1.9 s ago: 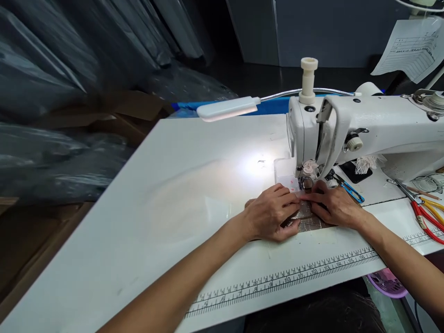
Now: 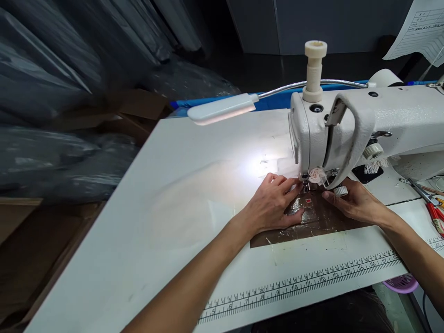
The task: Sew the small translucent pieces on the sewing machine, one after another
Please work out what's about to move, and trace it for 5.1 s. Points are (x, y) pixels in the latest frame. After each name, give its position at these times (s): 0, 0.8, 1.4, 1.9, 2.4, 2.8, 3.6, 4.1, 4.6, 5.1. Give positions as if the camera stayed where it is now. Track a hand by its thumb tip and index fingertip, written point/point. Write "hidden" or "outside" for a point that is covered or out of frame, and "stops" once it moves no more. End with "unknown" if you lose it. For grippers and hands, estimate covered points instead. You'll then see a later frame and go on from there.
small translucent piece: (294, 179) (285, 164) (266, 142) (262, 159) (264, 158) (262, 160) hidden hidden hidden hidden
left hand: (302, 207)/(302, 192) (299, 188)/(297, 176) (270, 138)/(270, 129) (260, 157)/(261, 160) (265, 157)/(259, 159) (267, 157)/(255, 151) (171, 184)/(170, 184) (158, 195)/(166, 191) (237, 225)/(253, 219) (145, 185)/(159, 180)
right hand: (324, 191)/(325, 195) (324, 196)/(318, 194) (324, 194)/(313, 192) (324, 194)/(312, 188) (324, 197)/(314, 196) (323, 198)/(314, 196) (323, 202)/(311, 186) (322, 200)/(312, 191) (310, 235)/(298, 230) (312, 239)/(299, 236)

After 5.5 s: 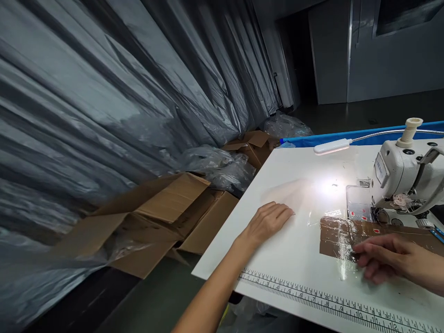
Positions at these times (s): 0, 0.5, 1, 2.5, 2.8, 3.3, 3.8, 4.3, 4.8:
small translucent piece: (288, 213) (299, 222) (380, 296) (378, 234) (389, 256) (384, 235) (392, 242) (356, 236) (362, 236)
left hand: (290, 210)/(289, 215) (291, 208)/(292, 201) (338, 229)/(351, 211) (360, 212)/(345, 215) (381, 242)/(362, 239) (360, 202)/(364, 205) (369, 247)/(378, 238) (357, 231)/(351, 214) (354, 221)/(342, 203)
right hand: (361, 244)/(354, 259) (297, 223)/(301, 221) (370, 286)/(360, 274) (388, 223)/(385, 232) (420, 297)/(413, 283) (407, 230)/(409, 234) (409, 247)/(406, 239) (355, 225)/(352, 220) (379, 236)/(365, 225)

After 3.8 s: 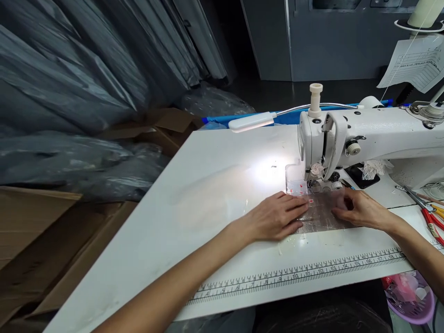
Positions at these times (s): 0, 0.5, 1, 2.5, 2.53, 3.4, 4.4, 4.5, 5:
small translucent piece: (321, 210) (289, 214) (298, 212) (296, 211) (295, 211) (300, 207) stops
left hand: (302, 220)/(310, 209) (287, 210)/(286, 194) (288, 201)/(279, 185) (289, 205)/(282, 190) (288, 204)/(282, 190) (306, 206)/(306, 200) (305, 203)/(309, 189) stops
right hand: (332, 210)/(331, 204) (287, 204)/(285, 200) (312, 208)/(301, 201) (319, 211)/(305, 207) (319, 212)/(305, 211) (319, 215)/(305, 214) (318, 212)/(306, 205) stops

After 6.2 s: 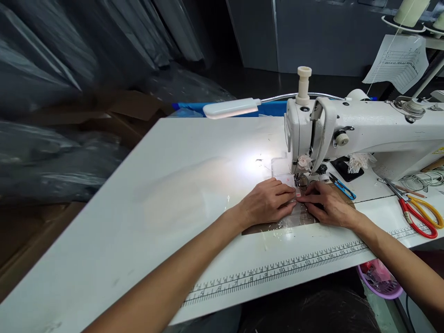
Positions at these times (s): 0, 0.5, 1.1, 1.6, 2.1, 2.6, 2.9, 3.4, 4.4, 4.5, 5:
small translucent piece: (293, 196) (293, 197) (288, 186) (285, 183) (291, 190) (295, 194) (293, 192) (292, 190) (284, 176) (284, 175) (274, 168)
left hand: (294, 202)/(296, 199) (293, 204)/(296, 195) (294, 194)/(293, 184) (287, 186)/(287, 184) (294, 206)/(296, 207) (293, 210)/(296, 208) (291, 209)/(295, 205) (289, 206)/(296, 195) (290, 200)/(294, 187) (290, 198)/(293, 185) (294, 194)/(292, 179)
right hand: (305, 203)/(295, 201) (305, 201)/(293, 195) (304, 201)/(293, 193) (318, 186)/(310, 189) (313, 186)/(306, 188) (307, 201)/(294, 199) (305, 199)/(293, 194) (305, 198)/(294, 193) unknown

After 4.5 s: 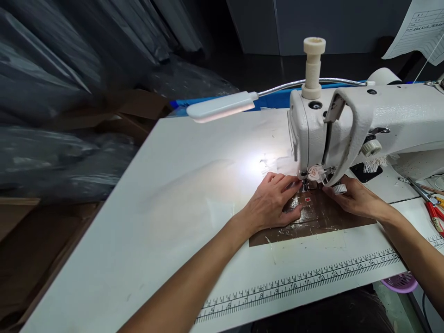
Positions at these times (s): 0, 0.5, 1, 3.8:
small translucent piece: (292, 179) (281, 170) (284, 147) (273, 157)
left hand: (300, 203)/(303, 189) (305, 200)/(302, 181) (287, 143)/(284, 149) (263, 163)/(264, 162)
right hand: (325, 188)/(327, 196) (327, 190)/(322, 192) (322, 192)/(309, 184) unknown

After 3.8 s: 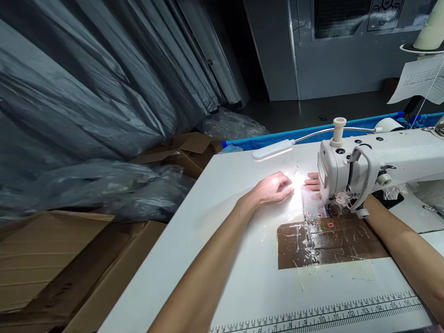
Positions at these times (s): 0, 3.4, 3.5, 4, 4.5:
small translucent piece: hidden (318, 261) (331, 275) outside (324, 239)
left hand: (291, 189)/(290, 188) (328, 313)/(334, 311) outside outside (313, 217)/(308, 216)

